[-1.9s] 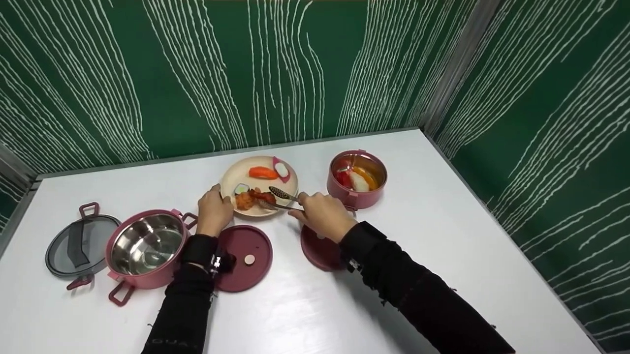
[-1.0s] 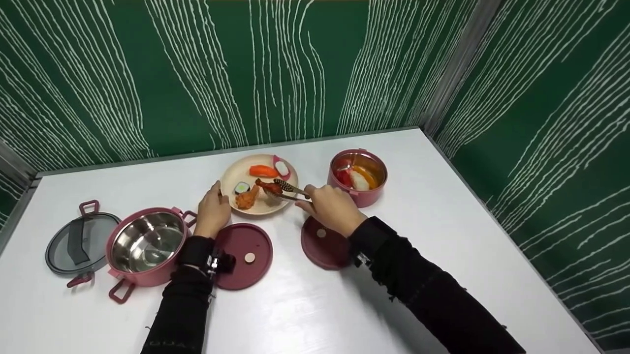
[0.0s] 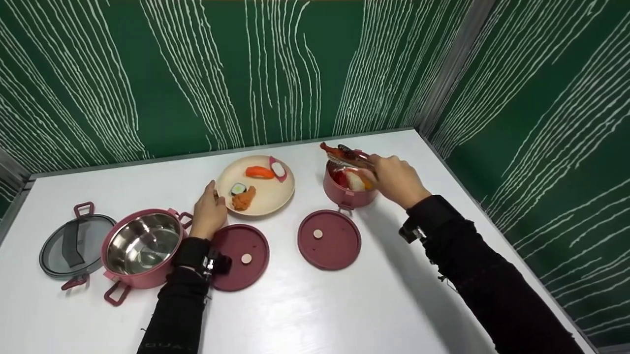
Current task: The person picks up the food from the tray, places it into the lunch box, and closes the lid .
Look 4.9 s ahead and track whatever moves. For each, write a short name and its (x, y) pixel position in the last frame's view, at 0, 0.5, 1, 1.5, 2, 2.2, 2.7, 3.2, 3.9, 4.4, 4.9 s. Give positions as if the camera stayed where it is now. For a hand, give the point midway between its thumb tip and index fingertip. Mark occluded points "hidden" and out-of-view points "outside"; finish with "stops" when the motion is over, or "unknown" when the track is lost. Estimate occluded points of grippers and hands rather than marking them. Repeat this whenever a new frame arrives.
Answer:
metal tongs: (358, 160) (366, 167) (365, 172) (367, 171) (367, 170) (367, 170) (369, 170) (368, 168) (356, 179) (339, 189) (317, 195)
dark red-brown roast chicken piece: (335, 152) (352, 159) (354, 165) stops
right hand: (377, 171) (394, 173) (396, 176) (397, 176) (395, 175) (395, 176) (393, 178) (390, 177) (375, 188) (361, 197) (338, 202)

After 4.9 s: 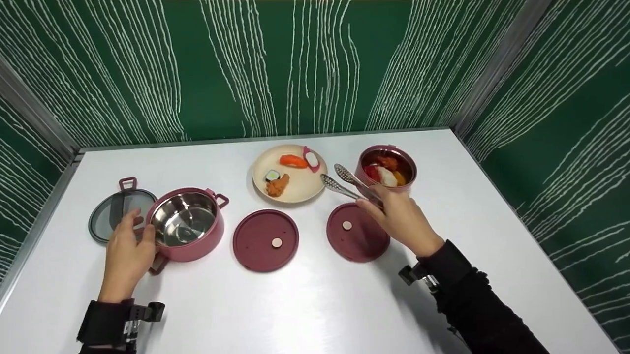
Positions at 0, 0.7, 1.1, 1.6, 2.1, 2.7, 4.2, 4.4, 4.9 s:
metal tongs: (350, 187) (315, 194) (304, 192) (299, 190) (296, 188) (297, 190) (310, 180) (303, 182) (308, 181)
golden fried chicken drumstick: (277, 186) (277, 186) (277, 186) (277, 186) (275, 184) (277, 184) (284, 181) (284, 181) (287, 175)
left hand: (157, 213) (161, 218) (164, 217) (168, 217) stops
right hand: (371, 196) (336, 204) (323, 203) (320, 199) (317, 196) (319, 197) (330, 187) (324, 189) (329, 188)

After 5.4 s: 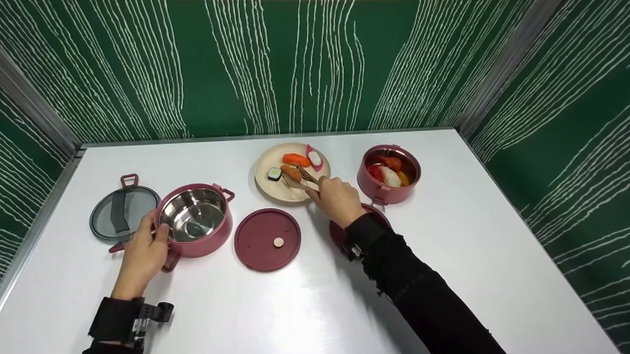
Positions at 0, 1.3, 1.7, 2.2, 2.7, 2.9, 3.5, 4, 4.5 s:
metal tongs: (306, 182) (299, 181) (282, 183) (253, 189) (234, 201) (227, 207) (219, 215) (216, 215) (214, 216)
golden fried chicken drumstick: (291, 173) (279, 171) (259, 171) (232, 179) (208, 193) (202, 200) (196, 211) (196, 212) (201, 216)
right hand: (328, 191) (322, 189) (305, 190) (282, 196) (262, 207) (254, 213) (245, 220) stops

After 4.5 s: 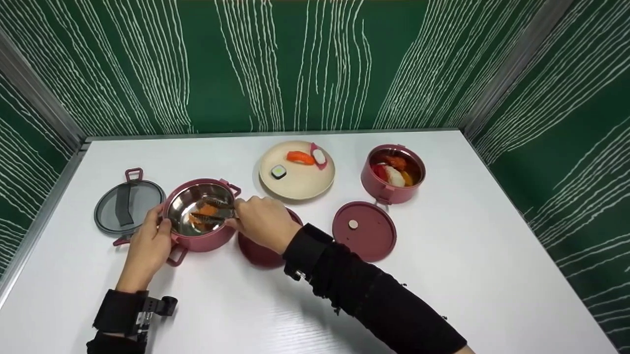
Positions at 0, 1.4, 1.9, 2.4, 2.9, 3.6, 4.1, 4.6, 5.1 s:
metal tongs: (219, 211) (250, 186) (280, 170) (306, 162) (313, 162) stops
right hand: (248, 217) (277, 195) (305, 177) (326, 169) (334, 169) stops

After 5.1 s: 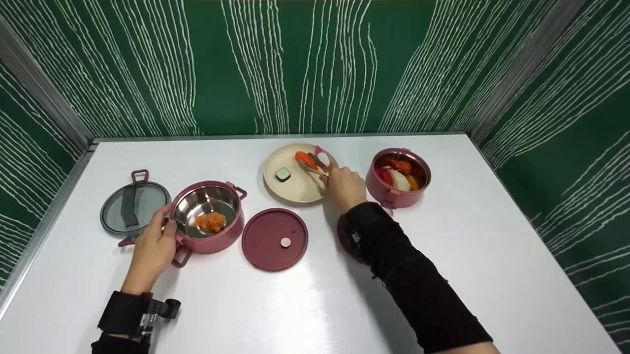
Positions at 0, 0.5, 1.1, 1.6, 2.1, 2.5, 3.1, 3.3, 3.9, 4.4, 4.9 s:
metal tongs: (317, 168) (315, 167) (297, 168) (275, 175) (243, 194) (236, 201) (231, 205) (229, 207) (229, 203) (241, 189) (266, 173)
orange salmon sushi: (306, 159) (301, 157) (280, 158) (253, 165) (220, 186) (213, 196) (214, 201) (217, 206) stops
right hand: (340, 174) (337, 175) (322, 176) (299, 183) (270, 199) (263, 207) (258, 208) (256, 208) (258, 206) (267, 196) (292, 181)

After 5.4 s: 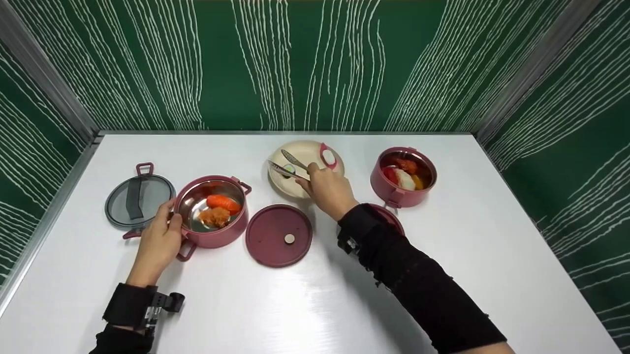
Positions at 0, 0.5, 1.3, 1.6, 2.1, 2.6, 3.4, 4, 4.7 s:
metal tongs: (294, 169) (302, 173) (302, 176) (302, 176) (299, 173) (286, 174) (251, 182) (223, 198) (229, 196)
maki sushi roll with green center: (287, 170) (287, 170) (287, 171) (288, 171) (284, 167) (272, 168) (233, 177) (205, 194) (198, 206)
right hand: (318, 177) (325, 180) (323, 184) (324, 185) (321, 183) (311, 183) (279, 191) (252, 204) (258, 201)

